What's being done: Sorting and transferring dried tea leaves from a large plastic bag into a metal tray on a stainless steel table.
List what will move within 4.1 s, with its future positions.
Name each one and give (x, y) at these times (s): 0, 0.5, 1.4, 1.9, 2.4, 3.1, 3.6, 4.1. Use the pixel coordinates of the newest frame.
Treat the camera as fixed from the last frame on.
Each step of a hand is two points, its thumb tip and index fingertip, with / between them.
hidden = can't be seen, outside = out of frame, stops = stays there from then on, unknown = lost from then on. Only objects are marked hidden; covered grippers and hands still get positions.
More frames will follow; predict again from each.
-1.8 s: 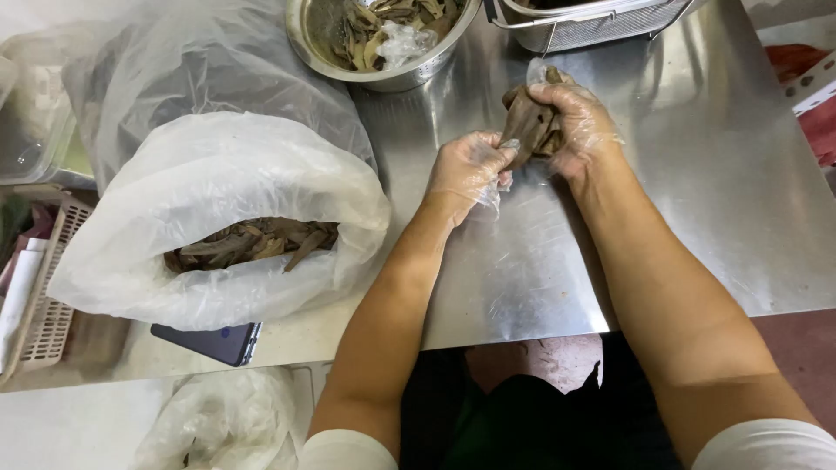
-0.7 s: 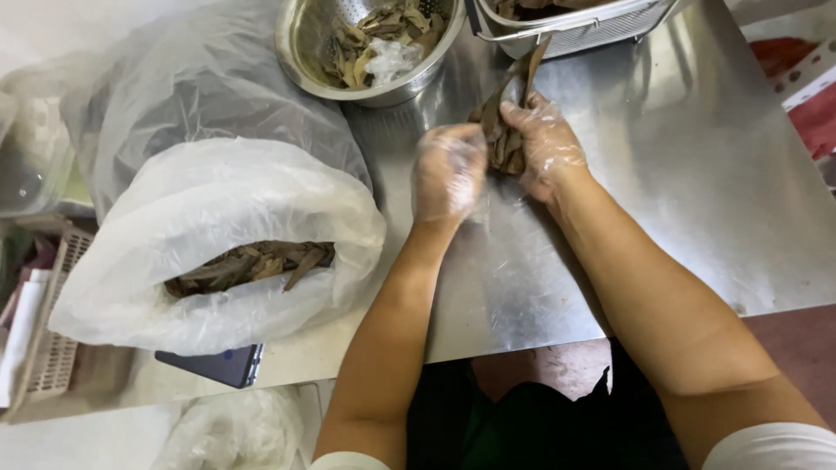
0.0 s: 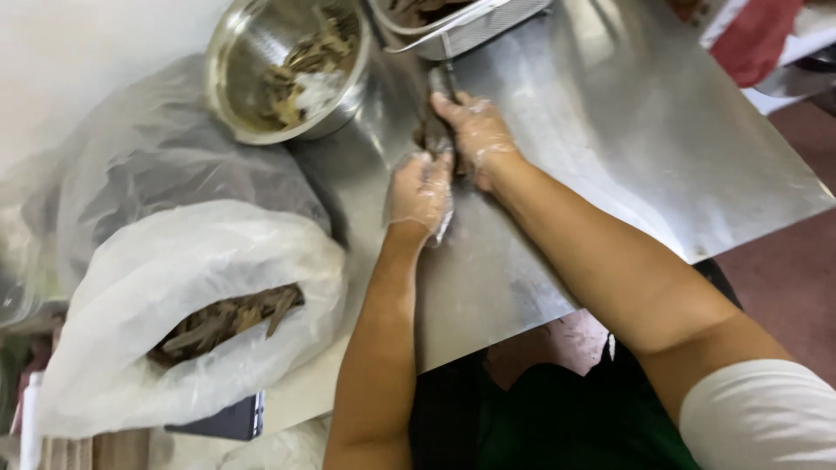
bunch of dried brown leaves: (440, 131) (436, 127) (464, 85) (430, 124) (446, 151) (485, 98) (444, 119) (456, 123)
long dried brown leaf: (439, 117) (433, 143) (439, 155) (428, 167) (430, 162) (435, 156) outside hidden
left hand: (446, 155)/(442, 175) (443, 155)/(435, 191) (419, 169)/(417, 185) (412, 192)/(422, 190) (417, 193)/(426, 195) (424, 185)/(422, 186) (393, 16)/(385, 51) (430, 247)/(428, 246)
right hand: (415, 91)/(435, 91) (416, 104)/(425, 96) (435, 92)/(441, 79) (435, 123)/(411, 117) (432, 170)/(430, 159) (472, 97)/(476, 100) (424, 128)/(429, 112) (438, 94)/(444, 101)

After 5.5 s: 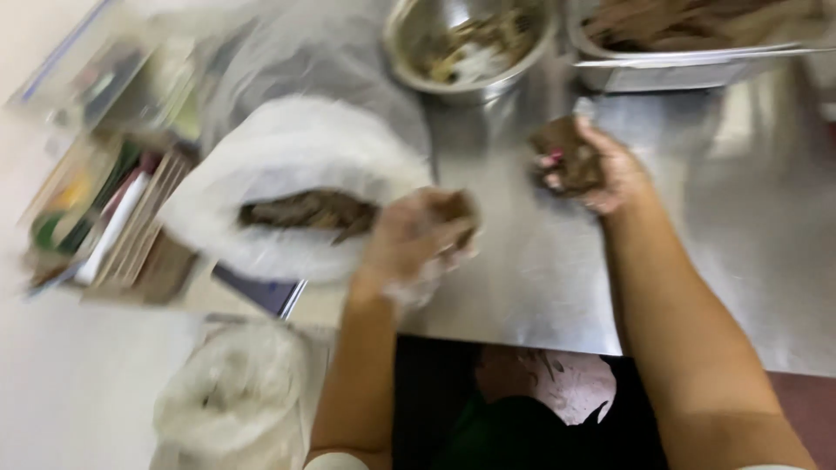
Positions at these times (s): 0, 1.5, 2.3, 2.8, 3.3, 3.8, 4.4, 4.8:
bunch of dried brown leaves: (568, 157) (618, 151) (573, 167) (567, 171) (570, 173) (561, 170) (574, 164) (600, 128)
small handful of dried leaves: (455, 219) (544, 152) hidden hidden hidden hidden hidden hidden
left hand: (466, 222)/(463, 222) (558, 147)/(551, 153) (572, 130)/(560, 124) (567, 148)/(563, 126) (572, 148)/(567, 128) (550, 136)/(547, 130) (552, 122)/(544, 130) (542, 119)/(533, 133)
right hand: (581, 118)/(558, 129) (614, 109)/(614, 119) (556, 129)/(555, 133) (566, 122)/(551, 123) (561, 118)/(553, 132) (533, 164)/(538, 135) (559, 127)/(560, 130) (595, 97)/(619, 82)

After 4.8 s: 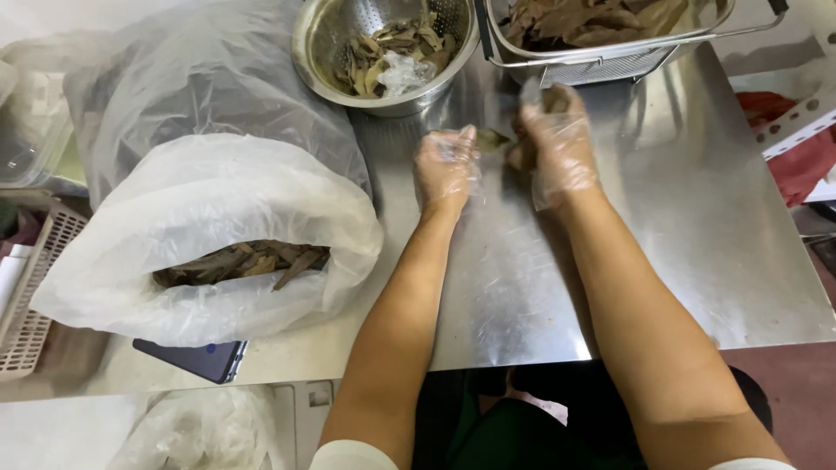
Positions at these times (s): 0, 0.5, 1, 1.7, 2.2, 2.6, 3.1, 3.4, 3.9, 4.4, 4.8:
bunch of dried brown leaves: (533, 131) (528, 137) (509, 175) (534, 165) (521, 164) (526, 172) (509, 172) (507, 172) (511, 183) (507, 190) (504, 186)
left hand: (475, 126)/(468, 141) (493, 144)/(476, 151) (492, 146)/(479, 150) (459, 129)/(456, 146) (474, 141)/(465, 144) (509, 58)/(498, 56) (470, 196)/(476, 197) (316, 298)/(332, 285) (222, 255)/(225, 256) (238, 262)/(244, 260) (213, 236)/(209, 208)
right hand: (523, 101)/(545, 83) (521, 89)/(528, 101) (480, 176)/(481, 148) (517, 150)/(508, 135) (497, 155)/(494, 137) (506, 154)/(490, 140) (494, 157)/(482, 145) (491, 158)/(496, 155) (499, 168)/(481, 158) stops

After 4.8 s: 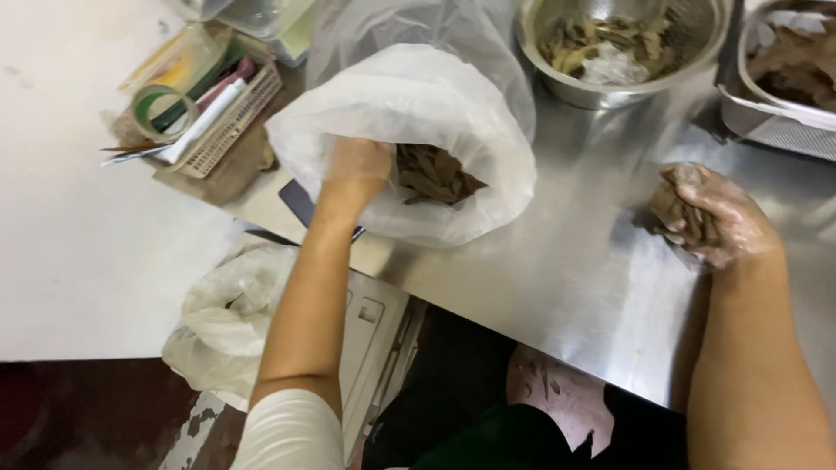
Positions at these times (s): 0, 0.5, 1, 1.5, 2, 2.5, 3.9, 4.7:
bunch of dried brown leaves: (683, 211) (683, 205) (689, 189) (673, 209) (674, 207) (686, 186) (654, 196) (726, 175)
small handful of dried leaves: hidden hidden (502, 217) (648, 194) (659, 169) (676, 143) (642, 166) (685, 185)
left hand: (381, 137)/(389, 112) (450, 134)/(439, 117) (501, 209)/(497, 184) (676, 192)/(673, 189) (653, 161)/(643, 161) (659, 151)/(663, 148) (648, 154)/(633, 153) (667, 159)/(654, 160)
right hand: (683, 193)/(667, 178) (682, 190)/(669, 175) (699, 165)/(698, 172) (664, 180)/(675, 142) (668, 179)/(669, 180) (723, 151)/(700, 158) (656, 173)/(660, 168) (759, 134)/(761, 143)

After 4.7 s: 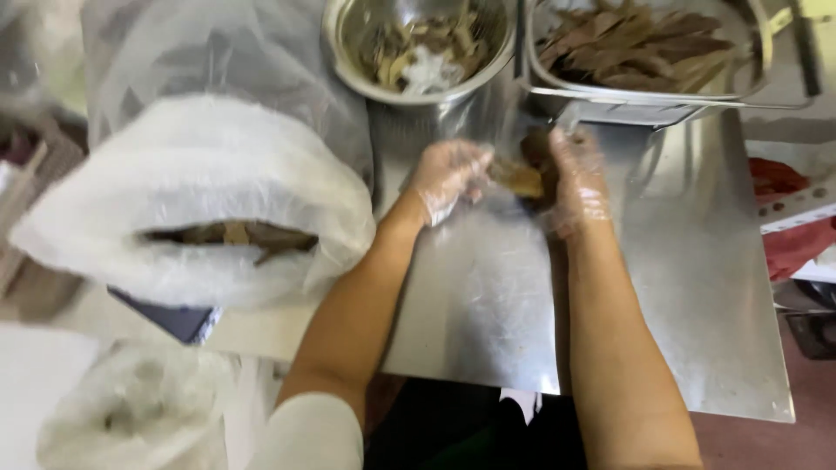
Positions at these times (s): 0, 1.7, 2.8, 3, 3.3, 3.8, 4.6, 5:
bunch of dried brown leaves: (539, 163) (523, 178) (516, 175) (503, 179) (511, 177) (512, 176) (515, 179) (507, 183)
small handful of dried leaves: hidden hidden hidden hidden hidden (324, 310) (492, 167) hidden
left hand: (492, 156)/(484, 158) (251, 247)/(272, 231) (306, 260)/(305, 272) (216, 226)/(223, 245) (266, 200)/(271, 219) (320, 316)/(335, 309) (504, 173)/(497, 157) (484, 180)/(481, 184)
right hand: (549, 123)/(560, 126) (534, 148)/(515, 157) (521, 143)/(510, 147) (514, 150)/(498, 152) (516, 150)/(511, 149) (517, 145)/(521, 149) (491, 151)/(503, 134) (480, 176)/(496, 140)

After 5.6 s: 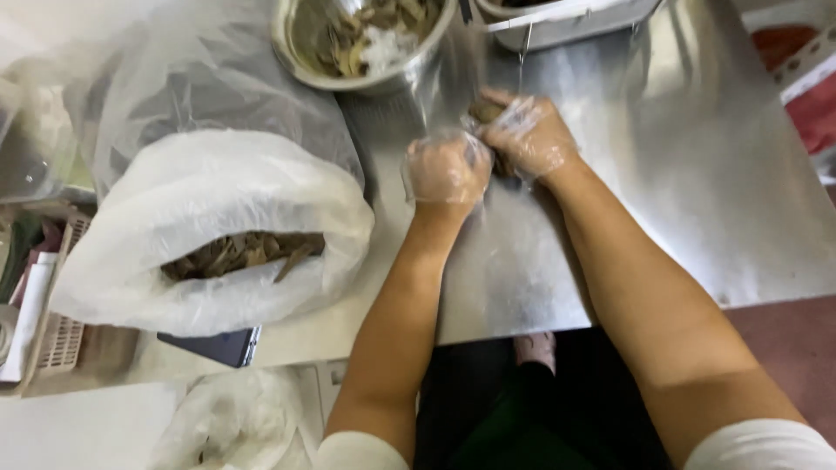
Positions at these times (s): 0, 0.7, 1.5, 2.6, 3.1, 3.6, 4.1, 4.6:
bunch of dried brown leaves: (494, 133) (500, 131) (510, 123) (532, 131) (528, 115) (514, 119) (486, 135) (488, 146)
left hand: (481, 151)/(468, 149) (478, 127)/(474, 121) (492, 127)/(490, 136) (518, 121)/(521, 134) (463, 115)/(448, 131) (500, 143)/(498, 130) (476, 120)/(469, 116) (473, 120)/(464, 117)
right hand: (481, 135)/(478, 104) (475, 124)/(482, 94) (479, 128)/(486, 93) (518, 92)/(515, 116) (520, 71)/(527, 71) (493, 105)/(500, 81) (468, 127)/(478, 104) (466, 151)/(465, 128)

